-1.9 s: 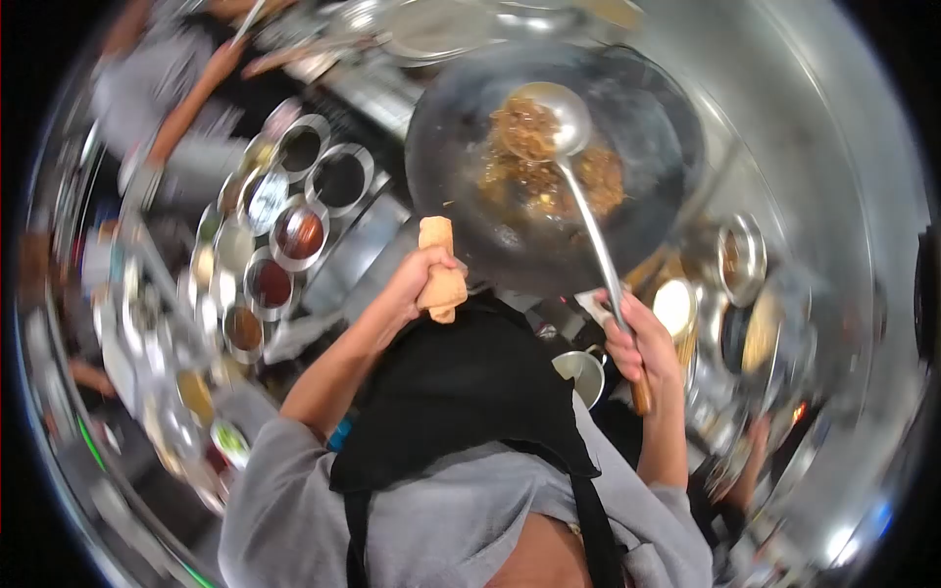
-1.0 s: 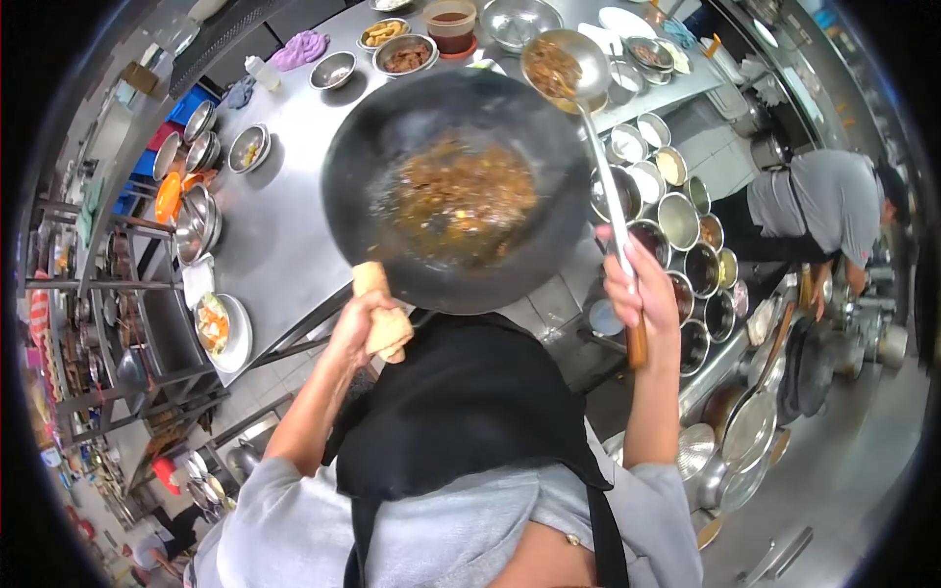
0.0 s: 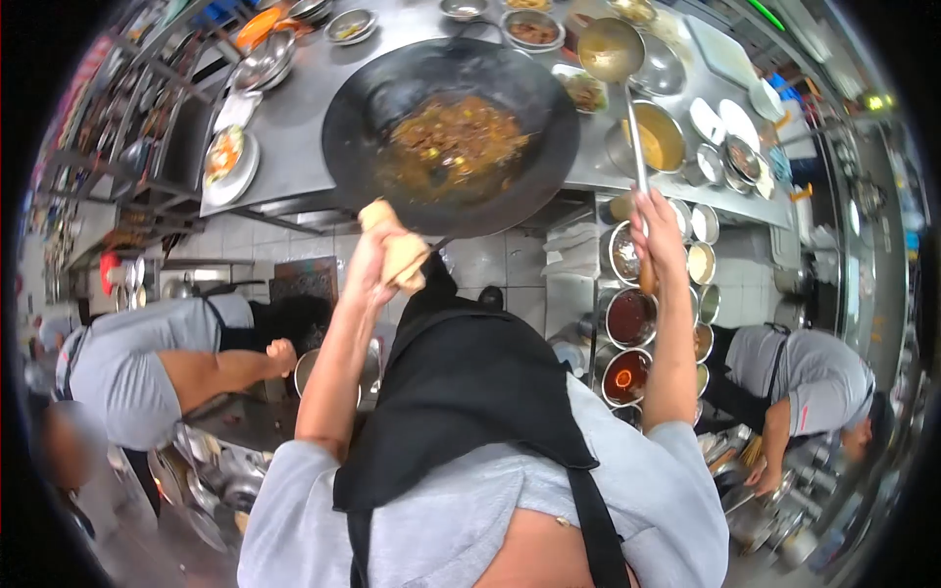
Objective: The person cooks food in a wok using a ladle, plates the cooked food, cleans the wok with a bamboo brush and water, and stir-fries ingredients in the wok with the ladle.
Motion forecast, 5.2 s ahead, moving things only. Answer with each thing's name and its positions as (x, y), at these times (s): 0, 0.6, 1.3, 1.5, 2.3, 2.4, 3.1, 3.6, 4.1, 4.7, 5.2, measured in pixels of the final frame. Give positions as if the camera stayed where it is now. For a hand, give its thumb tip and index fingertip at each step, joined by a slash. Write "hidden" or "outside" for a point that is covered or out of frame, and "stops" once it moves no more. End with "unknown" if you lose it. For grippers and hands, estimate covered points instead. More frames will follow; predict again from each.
black wok: (450, 138) (470, 117) (410, 171) (405, 167) (421, 129) (425, 121) (445, 159) (417, 157) (427, 93) (452, 153) (435, 161)
steel ladle with wooden grip: (635, 140) (487, 190) (563, 115) (559, 120) (557, 132) (549, 144) (523, 158) (584, 129) (534, 166) (565, 166) (629, 135)
folded orange cloth: (394, 245) (444, 218) (369, 291) (363, 285) (394, 233) (401, 228) (390, 267) (378, 270) (417, 207) (385, 262) (375, 278)
left hand: (401, 226)/(405, 227) (447, 203)/(435, 192) (375, 276)/(378, 276) (365, 270)/(370, 270) (395, 215)/(399, 213) (405, 212)/(404, 206) (399, 249)/(401, 247) (381, 252)/(382, 251) (422, 192)/(406, 178) (392, 242)/(393, 243) (381, 260)/(384, 261)
right hand: (639, 194)/(631, 190) (514, 248)/(499, 247) (574, 150)/(569, 150) (564, 154)/(572, 149) (580, 186)/(580, 198) (565, 200)/(562, 197) (581, 218)/(549, 225) (588, 154)/(598, 142) (548, 235)/(550, 217) (617, 230)/(582, 233) (633, 173)/(642, 165)

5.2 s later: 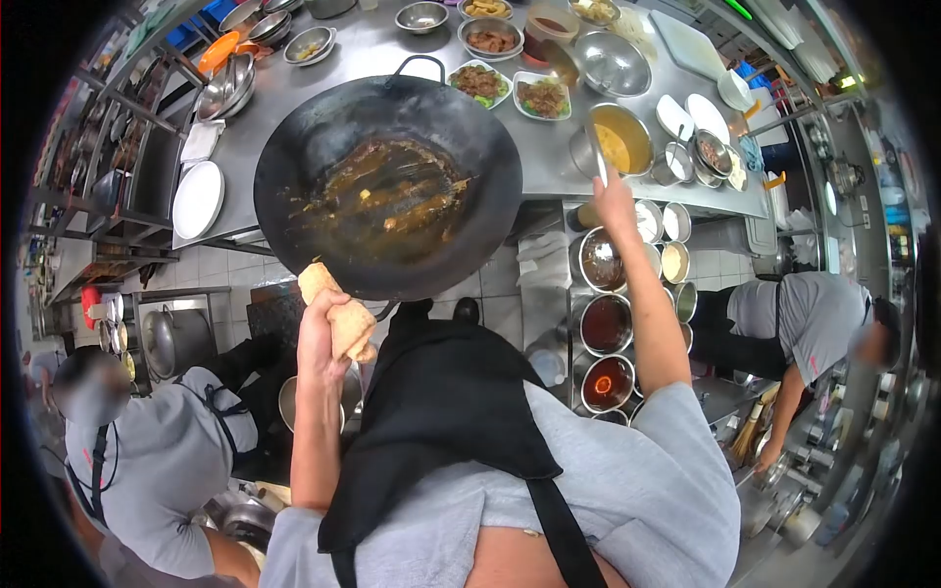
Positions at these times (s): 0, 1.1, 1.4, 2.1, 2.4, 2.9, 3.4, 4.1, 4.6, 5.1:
black wok: (388, 188) (415, 158) (400, 157) (382, 207) (351, 171) (432, 118) (572, 474) outside stops
steel ladle with wooden grip: (591, 140) (453, 236) (556, 238) (515, 146) (514, 119) (525, 189) (534, 547) (450, 587) stops
folded orange cloth: (338, 312) (374, 268) (371, 285) (323, 326) (289, 282) (314, 185) (510, 409) (491, 561) (506, 557) (516, 562)
left hand: (342, 294)/(346, 293) (379, 251)/(369, 240) (379, 271)/(367, 254) (328, 312)/(330, 308) (292, 267)/(298, 267) (324, 175)/(335, 162) (518, 427)/(529, 416) (488, 568)/(488, 564) (506, 573)/(504, 559) (510, 572)/(527, 567)
right hand: (598, 179)/(606, 169) (526, 301)/(490, 302) (575, 306)/(566, 296) (541, 216)/(525, 205) (523, 164)/(533, 151) (516, 276)/(512, 259) (468, 550)/(482, 538) (441, 575)/(436, 567) outside outside

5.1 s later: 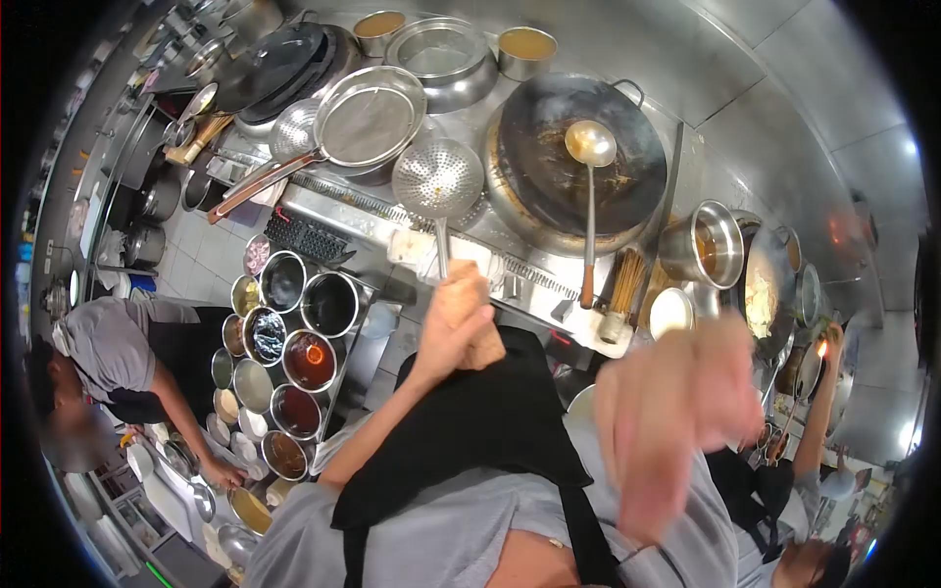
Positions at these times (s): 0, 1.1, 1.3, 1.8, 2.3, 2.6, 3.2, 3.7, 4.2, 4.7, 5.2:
steel ladle with wooden grip: (591, 218) (591, 214) (602, 161) (511, 57) (489, 56) (461, 91) (557, 122) (515, 251) (476, 265) (476, 265) (501, 183)
folded orange cloth: (472, 315) (359, 330) (361, 314) (363, 323) (327, 381) (327, 389) (306, 402) (398, 398) (501, 372) (567, 221) (501, 190)
left hand: (487, 311)/(469, 276) (349, 317)/(385, 295) (358, 292)/(370, 278) (360, 302)/(338, 282) (322, 376)/(321, 345) (323, 385)/(325, 349) (301, 395)/(324, 366) (402, 388)/(416, 374) (528, 380)/(509, 340) (559, 238)/(560, 219) (510, 198)/(499, 170)
right hand: (757, 416)/(712, 449) (585, 269)/(581, 266) (592, 222)/(597, 214) (524, 61)/(531, 62) (489, 80)/(494, 83) (477, 84)/(488, 85) (584, 154)/(588, 154) (499, 356)/(506, 343) (516, 327)/(513, 329) (541, 354)/(546, 353) (522, 275)/(518, 263)

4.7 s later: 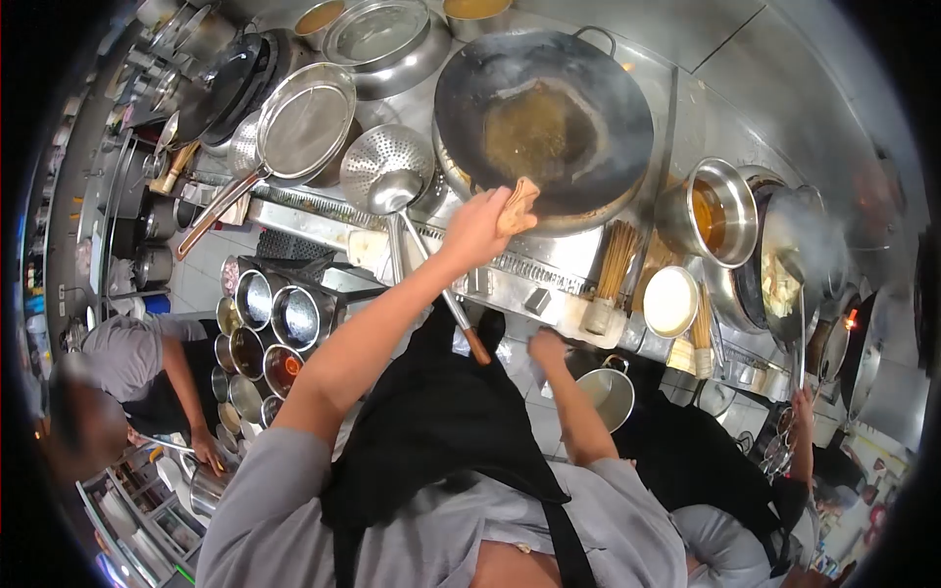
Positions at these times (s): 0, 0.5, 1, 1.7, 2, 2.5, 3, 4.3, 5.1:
steel ladle with wooden grip: (426, 262) (440, 170) (396, 49) (440, 187) (409, 198) (415, 247) stops
folded orange cloth: (515, 207) (404, 194) (274, 184) (412, 213) (415, 282) (448, 295) (349, 392) (414, 291) (514, 215)
bamboo wok brush: (610, 275) (610, 275) (610, 275) (610, 275) (611, 277) (580, 170) (516, 146) (595, 121) (504, 97)
left hand: (507, 228)/(505, 206) (412, 203)/(402, 168) (266, 166)/(300, 150) (421, 200)/(441, 212) (425, 292)/(410, 273) (452, 291)/(433, 278) (361, 396)/(359, 357) (421, 280)/(439, 267) (494, 232)/(505, 205)
right hand: (527, 345)/(535, 341) (457, 283)/(456, 267) (403, 61)/(398, 61) (507, 286)/(495, 280) (596, 303)/(621, 296) (600, 224)/(614, 182) (535, 163)/(537, 157) (600, 138)/(600, 128) (514, 112)/(517, 109)

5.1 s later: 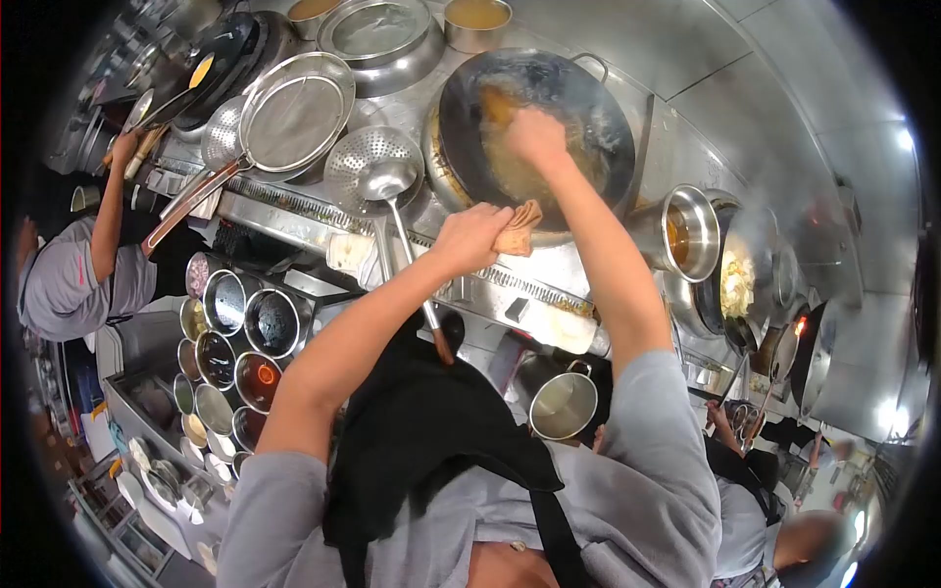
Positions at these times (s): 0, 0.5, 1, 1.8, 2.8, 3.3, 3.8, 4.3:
folded orange cloth: (515, 228) (510, 228) (508, 232) (489, 217) stops
bamboo wok brush: (506, 113) (547, 114) (581, 127) (518, 113) (521, 135) (542, 113) (586, 139) (612, 174)
left hand: (495, 243)/(507, 218) (487, 243)/(503, 221) (487, 239)/(502, 214) (495, 192)/(497, 204) (496, 204)/(493, 203) stops
right hand: (518, 130)/(520, 126) (555, 142)/(555, 135) (586, 145)/(586, 131) (527, 136)/(530, 132) (526, 160)/(524, 152) (545, 130)/(546, 127) (580, 156)/(586, 152) (616, 203)/(615, 187)

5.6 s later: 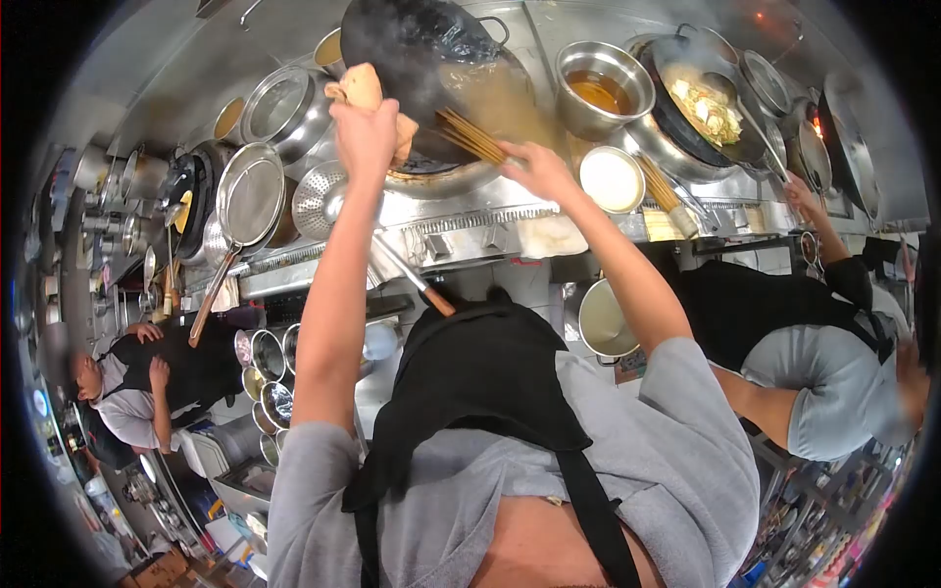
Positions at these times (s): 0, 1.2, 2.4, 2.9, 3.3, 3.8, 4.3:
black wok: (437, 81) (421, 102) stops
steel ladle with wooden grip: (391, 257) (391, 257) (391, 257) (387, 251) (383, 247) (338, 162) (295, 111)
folded orange cloth: (373, 112) (404, 178) (347, 471) (371, 500) (348, 519) (308, 372) (284, 354)
bamboo wok brush: (482, 144) (548, 185) (548, 185) (548, 185) (548, 185) (548, 185) hidden
left hand: (390, 104)/(351, 113) (402, 166)/(394, 171) (327, 475)/(315, 449) (361, 495)/(360, 485) (334, 519)/(331, 498) (299, 360)/(307, 344) (268, 342)/(287, 330)
right hand: (504, 170)/(501, 145) (484, 200)/(493, 178) (343, 458)/(327, 446) (404, 410)/(395, 398) (424, 293)/(433, 276) (380, 214)/(387, 218) (292, 113)/(297, 117)

